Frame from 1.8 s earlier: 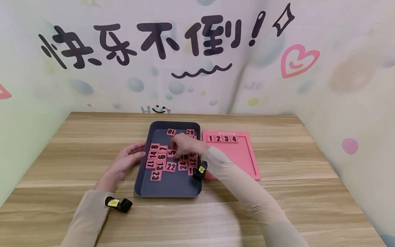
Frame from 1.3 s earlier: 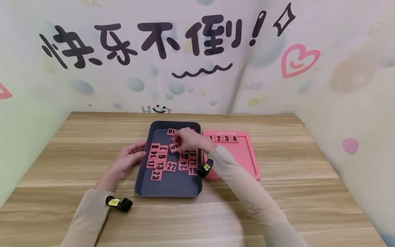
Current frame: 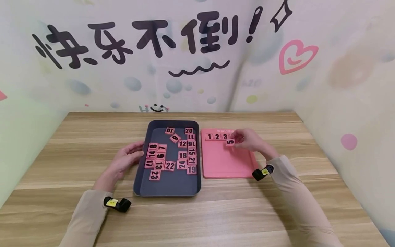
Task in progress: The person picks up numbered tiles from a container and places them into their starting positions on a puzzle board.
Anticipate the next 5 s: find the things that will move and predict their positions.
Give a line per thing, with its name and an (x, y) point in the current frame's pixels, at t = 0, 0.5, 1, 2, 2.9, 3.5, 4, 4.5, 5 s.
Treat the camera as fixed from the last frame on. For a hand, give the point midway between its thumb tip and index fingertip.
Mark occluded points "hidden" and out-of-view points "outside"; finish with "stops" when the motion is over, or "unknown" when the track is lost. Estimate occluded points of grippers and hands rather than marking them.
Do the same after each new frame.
pink number 5 tile: (230, 142) (239, 145) (239, 147) (242, 145) (242, 137) stops
right hand: (232, 143) (240, 147) (241, 152) (243, 146) (242, 137) (234, 130) (198, 124) (174, 129) (171, 137)

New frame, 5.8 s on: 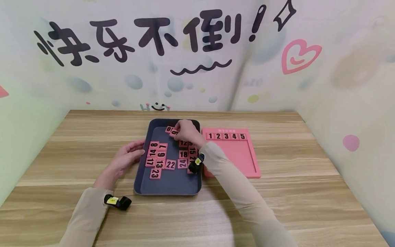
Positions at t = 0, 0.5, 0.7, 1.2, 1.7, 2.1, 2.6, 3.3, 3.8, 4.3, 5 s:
pink number 6 tile: (174, 133) (186, 134) (195, 136) (211, 142) (215, 147) (214, 148) (211, 143) stops
right hand: (174, 134) (185, 135) (196, 137) (212, 144) (215, 147) (213, 148) (212, 145) (206, 136) (169, 134) (162, 144) (165, 143)

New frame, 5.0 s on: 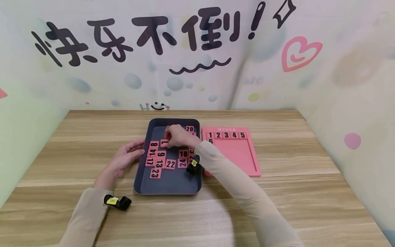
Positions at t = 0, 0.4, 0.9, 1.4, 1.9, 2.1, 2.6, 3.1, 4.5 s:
pink number 7 tile: (165, 143) (183, 131) (216, 140) (223, 145) (220, 143) stops
right hand: (165, 143) (183, 133) (216, 143) (223, 148) (223, 147) (222, 146) (222, 147) (215, 137) (155, 143)

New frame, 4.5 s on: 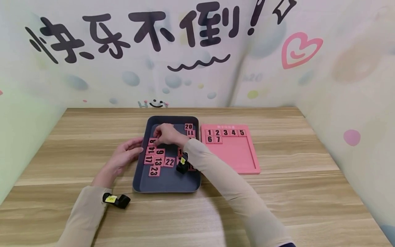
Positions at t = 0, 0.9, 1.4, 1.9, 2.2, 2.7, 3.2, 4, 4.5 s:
pink number 8 tile: (153, 142) (173, 131) (210, 135) (227, 145) (229, 146) (229, 147) (229, 141) stops
right hand: (154, 141) (174, 133) (210, 138) (227, 148) (230, 149) (229, 148) (230, 143) (228, 139) (204, 131)

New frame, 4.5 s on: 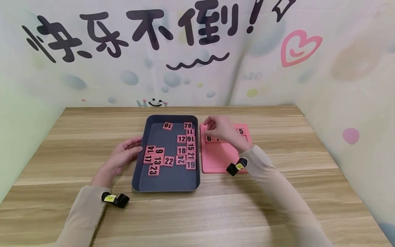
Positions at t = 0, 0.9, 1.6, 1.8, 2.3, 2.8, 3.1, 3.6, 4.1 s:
pink number 9 tile: (159, 151) (159, 151) (159, 150) (160, 150) (161, 148) (169, 137) (184, 134) (215, 137) (233, 149)
right hand: (203, 130) (159, 145) (159, 148) (159, 149) (161, 149) (170, 139) (185, 135) (215, 138) (233, 151)

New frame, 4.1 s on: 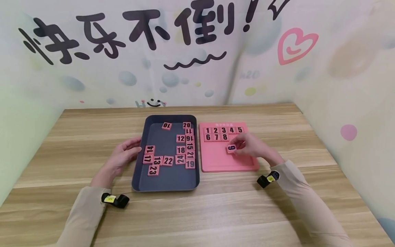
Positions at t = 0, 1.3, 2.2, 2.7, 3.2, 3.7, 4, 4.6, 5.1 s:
pink number 9 tile: (231, 148) (234, 140) (233, 137) (233, 137) (233, 137) (233, 137) (233, 137) (233, 137) hidden
pink number 10 tile: (167, 126) (167, 126) (167, 126) (167, 126) (167, 126) (166, 127) (165, 127) (177, 121) (205, 127)
right hand: (231, 149) (235, 143) (223, 123) (183, 119) (167, 121) (164, 125) (163, 127) (174, 121) (202, 127)

